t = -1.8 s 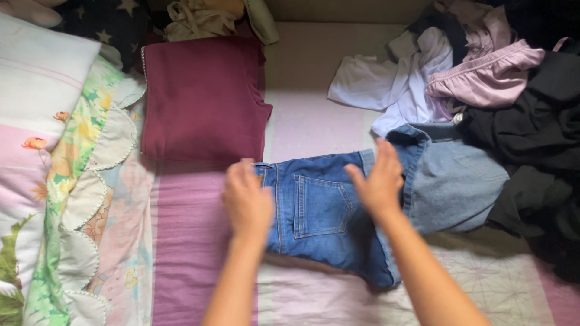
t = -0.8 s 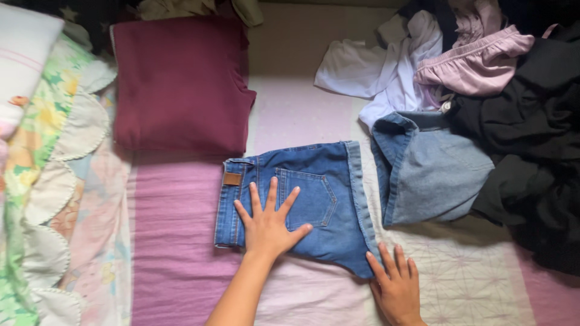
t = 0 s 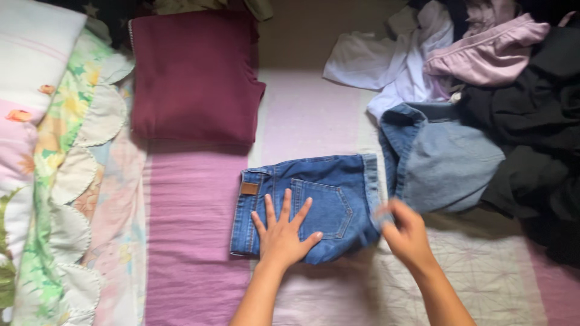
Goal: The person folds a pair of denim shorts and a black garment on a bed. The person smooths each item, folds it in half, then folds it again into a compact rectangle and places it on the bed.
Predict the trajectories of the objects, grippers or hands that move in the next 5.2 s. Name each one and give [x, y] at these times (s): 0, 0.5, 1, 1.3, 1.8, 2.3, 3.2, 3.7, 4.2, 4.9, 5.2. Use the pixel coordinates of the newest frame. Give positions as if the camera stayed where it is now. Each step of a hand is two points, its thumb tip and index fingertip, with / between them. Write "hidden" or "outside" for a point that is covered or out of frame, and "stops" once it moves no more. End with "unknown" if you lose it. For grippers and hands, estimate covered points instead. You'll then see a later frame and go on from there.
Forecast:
dark blue cuffed denim shorts: [310, 208] [306, 205] [309, 205] [307, 208] [309, 208] [297, 214] [270, 246] [286, 233] [277, 223] [280, 222] [274, 220]
left hand: [323, 237]/[309, 199] [343, 243]/[332, 221] [331, 239]/[326, 217] [327, 245]/[313, 201] [258, 226]/[238, 207] [250, 229]/[244, 217] [220, 257]/[225, 250] [247, 230]/[242, 214] [259, 219]/[250, 197] [274, 218]/[274, 187] [242, 210]/[225, 193]
right hand: [386, 225]/[379, 218] [364, 172]/[367, 170] [326, 225]/[334, 196] [321, 231]/[331, 199] [287, 266]/[301, 214] [287, 269]/[295, 216] [289, 293]/[288, 277] [320, 236]/[334, 234] [309, 217]/[332, 204] [285, 223]/[304, 199] [304, 231]/[325, 227]

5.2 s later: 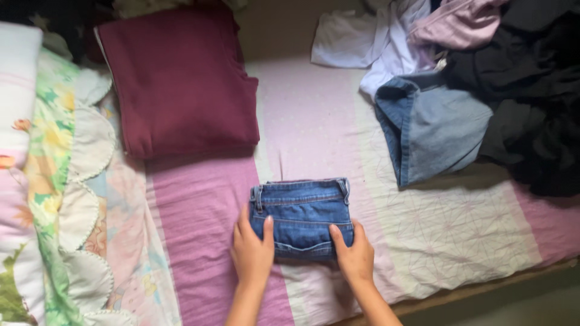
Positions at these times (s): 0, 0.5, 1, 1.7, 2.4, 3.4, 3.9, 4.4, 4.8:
dark blue cuffed denim shorts: [302, 220] [300, 197] [301, 200] [297, 206] [215, 204] [214, 215] [207, 191] stops
left hand: [271, 217]/[248, 203] [295, 208]/[275, 182] [306, 201]/[287, 168] [270, 221]/[247, 197] [197, 228]/[158, 201] [198, 219]/[164, 193] [186, 245]/[150, 216] [211, 275]/[168, 233] [280, 204]/[245, 156]
right hand: [335, 224]/[351, 216] [328, 201]/[348, 176] [308, 190]/[320, 163] [330, 212]/[342, 190] [226, 223]/[228, 173] [249, 206]/[257, 165] [354, 225]/[359, 197] [465, 245]/[452, 222] [556, 269]/[532, 243]

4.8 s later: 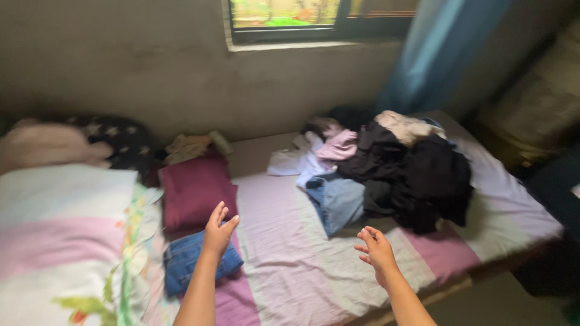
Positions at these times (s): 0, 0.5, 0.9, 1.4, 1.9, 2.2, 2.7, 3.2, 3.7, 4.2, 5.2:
black stretchy shorts: [373, 156] [373, 156] [373, 156] [373, 156] [373, 156] [378, 167] [376, 171] [390, 162] [400, 181] [367, 186] [290, 210]
left hand: [237, 217]/[222, 202] [290, 214]/[280, 198] [335, 197]/[321, 181] [350, 202]/[332, 190] [347, 197]/[331, 188] [375, 166]/[364, 152] [386, 172]/[388, 161] [415, 173]/[398, 150] [369, 158]/[378, 149] [371, 128]/[371, 125] [192, 210]/[185, 210]
right hand: [364, 231]/[364, 228] [400, 252]/[398, 253] [425, 226]/[421, 228] [425, 205]/[428, 204] [396, 183]/[407, 163] [397, 168]/[407, 159] [406, 177]/[407, 175] [424, 149]/[421, 151] [451, 149]/[457, 148] [416, 158]/[436, 131] [404, 154]/[406, 147]

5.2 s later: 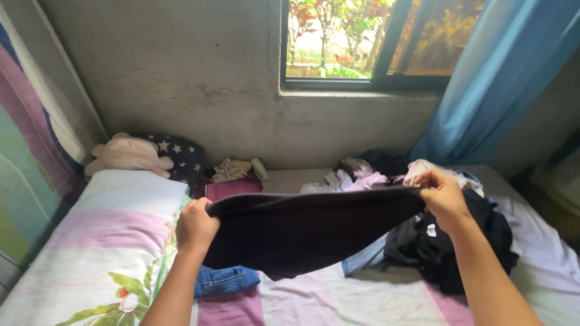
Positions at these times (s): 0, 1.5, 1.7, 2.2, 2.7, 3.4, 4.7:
black stretchy shorts: [304, 231] [368, 209] [363, 206] [335, 215] [344, 224] [333, 216] [325, 221]
left hand: [216, 210]/[211, 209] [297, 180]/[302, 179] [269, 178]/[269, 171] [257, 187]/[261, 187] [337, 195]/[339, 184] [242, 202]/[246, 195] [290, 177]/[292, 169]
right hand: [414, 192]/[415, 185] [438, 202]/[441, 171] [441, 200]/[452, 172] [410, 220]/[410, 186] [335, 202]/[337, 180] [441, 167]/[441, 162] [366, 204]/[363, 191]

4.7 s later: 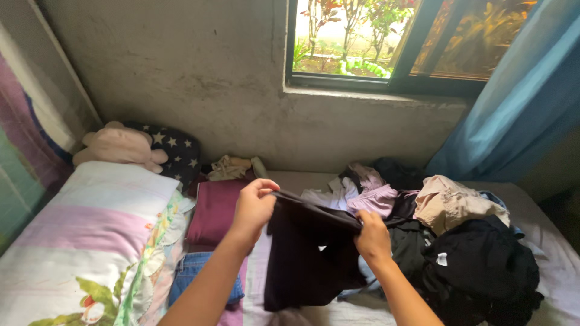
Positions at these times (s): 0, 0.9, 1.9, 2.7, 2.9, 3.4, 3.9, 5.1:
black stretchy shorts: [308, 252] [327, 243] [318, 212] [306, 240] [290, 241] [278, 240] [282, 249] [287, 247]
left hand: [271, 198]/[275, 189] [254, 212]/[268, 182] [252, 162]/[261, 137] [269, 194]/[279, 178] [301, 197]/[301, 193] [284, 195]/[290, 184] [279, 205]/[292, 196] [292, 200]/[297, 205]
right hand: [360, 232]/[358, 216] [389, 245]/[391, 237] [461, 229]/[457, 230] [356, 237]/[363, 235] [299, 219]/[317, 192] [293, 203]/[303, 203] [307, 217]/[311, 209] [316, 211]/[313, 212]

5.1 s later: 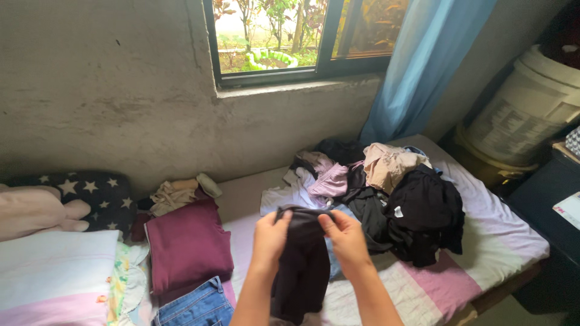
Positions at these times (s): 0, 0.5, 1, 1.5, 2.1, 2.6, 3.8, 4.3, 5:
black stretchy shorts: [301, 263] [304, 257] [301, 255] [296, 252] [306, 254] [317, 229] [295, 252] [299, 253] [290, 252]
left hand: [289, 213]/[293, 216] [284, 217]/[288, 218] [267, 204]/[276, 213] [273, 202]/[280, 202] [299, 220]/[299, 208] [226, 245]/[230, 237] [277, 218]/[283, 208] [292, 222]/[300, 211] [287, 211]/[284, 209]
right hand: [320, 216]/[315, 218] [342, 215]/[340, 213] [347, 218]/[352, 213] [343, 220]/[353, 205] [313, 202]/[314, 196] [403, 158]/[399, 154] [295, 227]/[299, 211] [314, 228]/[313, 215] [320, 214]/[322, 213]

